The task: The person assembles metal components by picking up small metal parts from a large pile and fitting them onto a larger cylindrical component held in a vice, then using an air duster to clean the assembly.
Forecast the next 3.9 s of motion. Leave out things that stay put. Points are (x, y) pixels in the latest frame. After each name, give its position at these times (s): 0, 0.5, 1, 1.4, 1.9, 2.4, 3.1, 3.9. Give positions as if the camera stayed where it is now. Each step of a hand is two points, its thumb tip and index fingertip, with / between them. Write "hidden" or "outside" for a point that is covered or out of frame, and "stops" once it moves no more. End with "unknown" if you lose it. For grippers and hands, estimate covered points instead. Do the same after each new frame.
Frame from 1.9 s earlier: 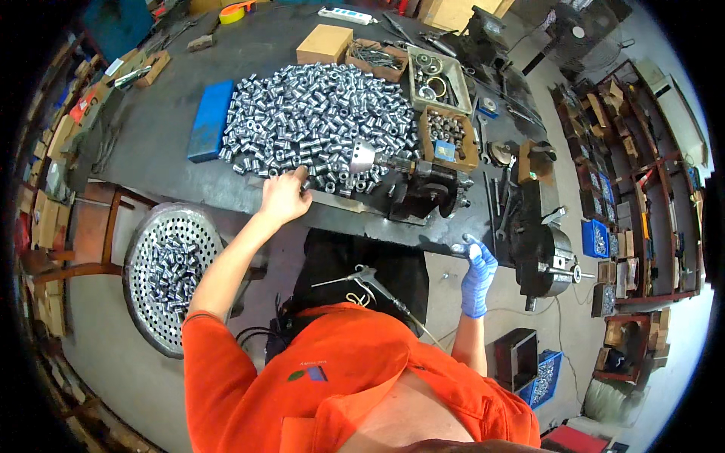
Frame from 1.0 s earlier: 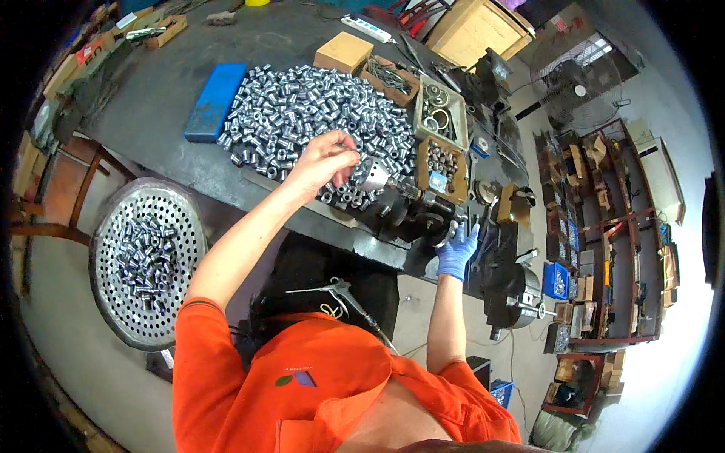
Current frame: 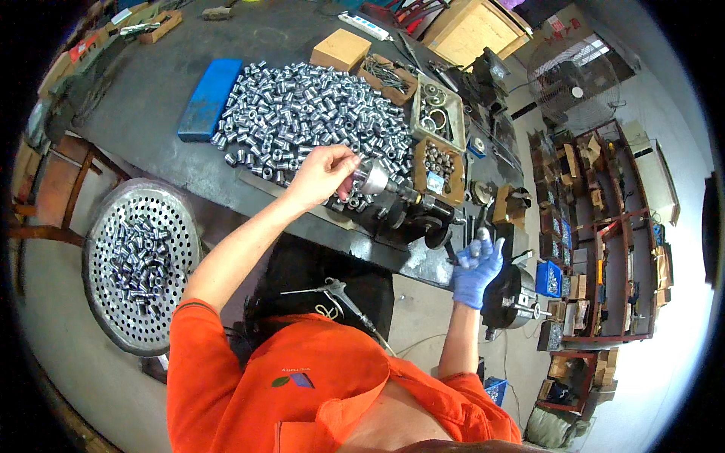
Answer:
small metal fitting: (357, 172) (357, 171) (353, 169) (356, 168) (354, 170) (354, 170) (215, 203) hidden
black crank handle: (469, 256) (481, 238) (466, 203) (448, 248) (446, 245) (482, 222) (483, 221) (448, 240)
left hand: (359, 163)/(357, 171) (360, 163)/(355, 168) (360, 163)/(357, 166) (363, 161)/(361, 164) (359, 160)/(359, 168) (358, 157)/(358, 164) (212, 195)/(214, 195) (221, 157)/(214, 158)
right hand: (504, 239)/(483, 230) (518, 225)/(497, 211) (490, 188)/(475, 190) (471, 234)/(459, 234) (469, 230)/(457, 230) (513, 213)/(498, 208) (513, 207)/(498, 202) (471, 229)/(457, 229)

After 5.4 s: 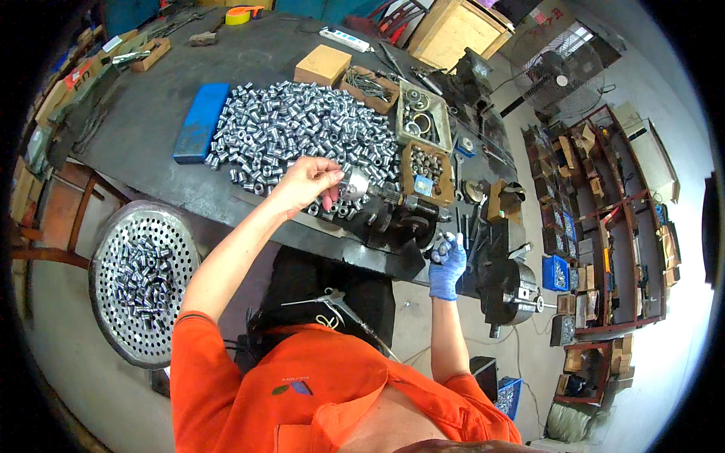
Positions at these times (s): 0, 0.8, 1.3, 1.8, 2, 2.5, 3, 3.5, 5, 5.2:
small metal fitting: (340, 178) (341, 179) (342, 180) (342, 179) (341, 177) (339, 181) (192, 221) hidden hidden hidden
black crank handle: (441, 249) (466, 247) (447, 210) (439, 233) (453, 203) (448, 257) (470, 212) (441, 235) (439, 246) (446, 261)
left hand: (341, 174)/(343, 181) (343, 175)/(344, 177) (345, 171)/(345, 176) (344, 170)/(345, 175) (344, 168)/(344, 172) (339, 167)/(339, 172) (188, 210)/(191, 211) (161, 212)/(157, 206) (340, 175)/(343, 177) (341, 178)/(345, 173)
right hand: (462, 236)/(449, 235) (497, 225)/(476, 223) (459, 193)/(448, 199) (455, 206)/(445, 210) (469, 183)/(459, 189) (474, 236)/(458, 235) (496, 197)/(483, 194) (460, 221)/(450, 223) (462, 232)/(448, 231) (472, 242)/(458, 239)

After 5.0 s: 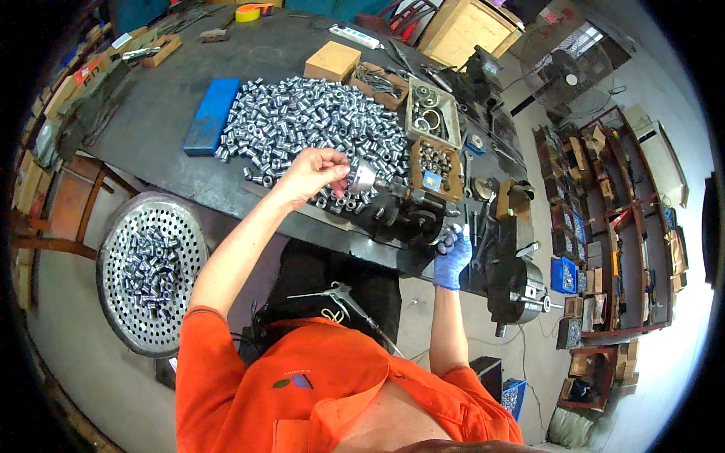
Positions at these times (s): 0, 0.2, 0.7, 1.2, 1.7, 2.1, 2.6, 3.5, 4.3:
small metal fitting: (347, 170) (348, 171) (349, 175) (348, 176) (347, 171) (344, 173) (210, 201) hidden hidden
small metal fitting: hidden hidden hidden hidden hidden hidden hidden (239, 172) (347, 171)
black crank handle: (446, 242) (453, 257) (469, 198) (447, 242) (469, 200) (454, 253) (479, 211) (446, 234) (445, 236)
left hand: (347, 169)/(350, 171) (348, 172)/(352, 167) (349, 173)/(352, 169) (347, 177)/(350, 170) (348, 164)/(341, 181) (344, 165)/(339, 183) (207, 200)/(208, 199) (242, 174)/(239, 168) (347, 169)/(351, 172)
right hand: (469, 228)/(456, 227) (479, 238)/(465, 236) (491, 179)/(478, 181) (465, 225)/(453, 227) (492, 182)/(480, 182) (483, 233)/(466, 231) (506, 197)/(491, 193) (466, 219)/(453, 220) (465, 220)/(454, 221)

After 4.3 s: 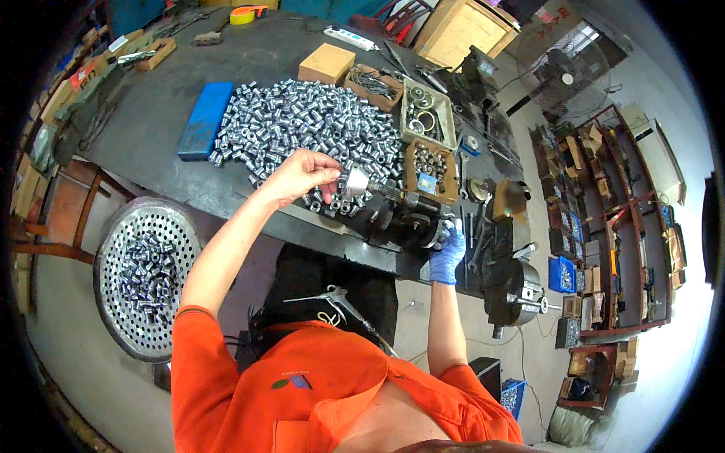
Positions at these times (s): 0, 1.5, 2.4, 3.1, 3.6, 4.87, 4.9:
black crank handle: (441, 238) (453, 201) (445, 250) (469, 205) (441, 234) (441, 242) (441, 242)
left hand: (340, 173)/(344, 175) (342, 171)/(341, 176) (345, 167)/(342, 183) (343, 162)/(335, 187) (324, 170)/(325, 178) (241, 176)/(243, 173) (242, 176)/(243, 172)
right hand: (461, 222)/(449, 222) (468, 180)/(457, 185) (465, 232)/(454, 232) (496, 187)/(482, 186) (460, 213)/(449, 216) (463, 228)/(450, 229) (463, 228)/(450, 228)

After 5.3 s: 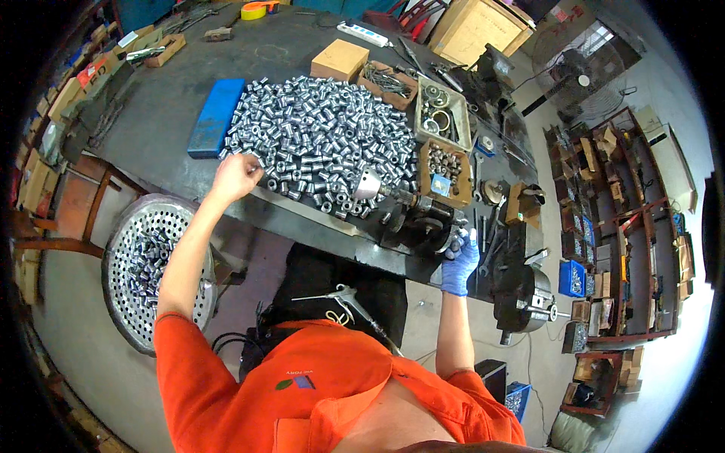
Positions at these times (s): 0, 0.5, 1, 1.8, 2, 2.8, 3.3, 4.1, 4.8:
small metal fitting: (256, 169) (352, 175) (353, 177) (353, 178) (353, 180) (350, 179) (343, 178) (276, 184) hidden
black crank handle: (453, 247) (455, 247) (478, 249) (455, 247) (454, 247) (460, 255) (471, 205) (465, 212) (454, 248)
silver drill chuck: (367, 186) (371, 180) (368, 181) (365, 183) (365, 184) (362, 182) (353, 182) (347, 181) (363, 181)
left hand: (264, 172)/(263, 168) (352, 177)/(356, 173) (351, 183)/(357, 173) (353, 183)/(356, 177) (353, 176)/(353, 180) (354, 167)/(348, 179) (348, 162)/(346, 184) (276, 163)/(277, 183) (207, 197)/(201, 194)
right hand: (476, 231)/(463, 231) (476, 232)/(463, 231) (509, 228)/(490, 226) (473, 230)/(463, 230) (475, 230)/(463, 231) (482, 237)/(467, 239) (484, 186)/(474, 188) (477, 196)/(468, 200) (476, 233)/(463, 233)

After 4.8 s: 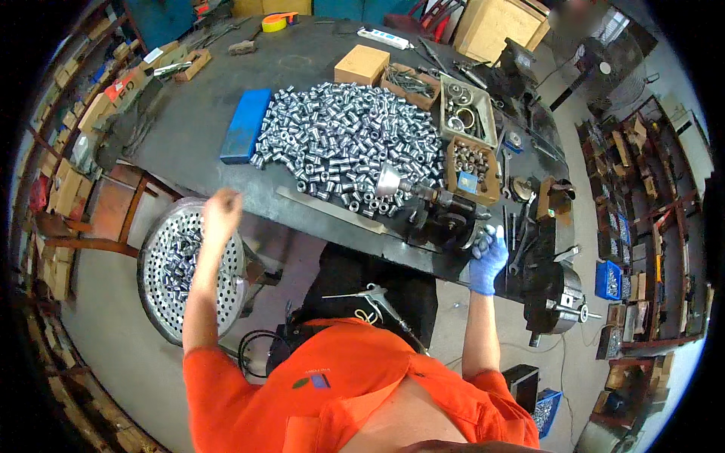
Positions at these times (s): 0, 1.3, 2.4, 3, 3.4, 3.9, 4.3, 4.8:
small metal fitting: hidden (307, 187) (374, 173) (376, 177) stops
black crank handle: (481, 246) (480, 243) (482, 250) (505, 198) (480, 232) (489, 259) (496, 255) (510, 242)
left hand: (239, 199)/(233, 197) (308, 190)/(301, 191) (373, 177)/(376, 171) (374, 178)/(377, 173) (374, 174)/(376, 174) (375, 169)/(377, 177) (382, 161)/(379, 176) (382, 157)/(376, 173)
right hand: (503, 230)/(490, 230) (499, 228)/(487, 228) (504, 236)/(491, 235) (526, 179)/(513, 181) (496, 213)/(486, 216) (516, 240)/(500, 239) (524, 235)/(508, 234) (545, 220)/(523, 217)

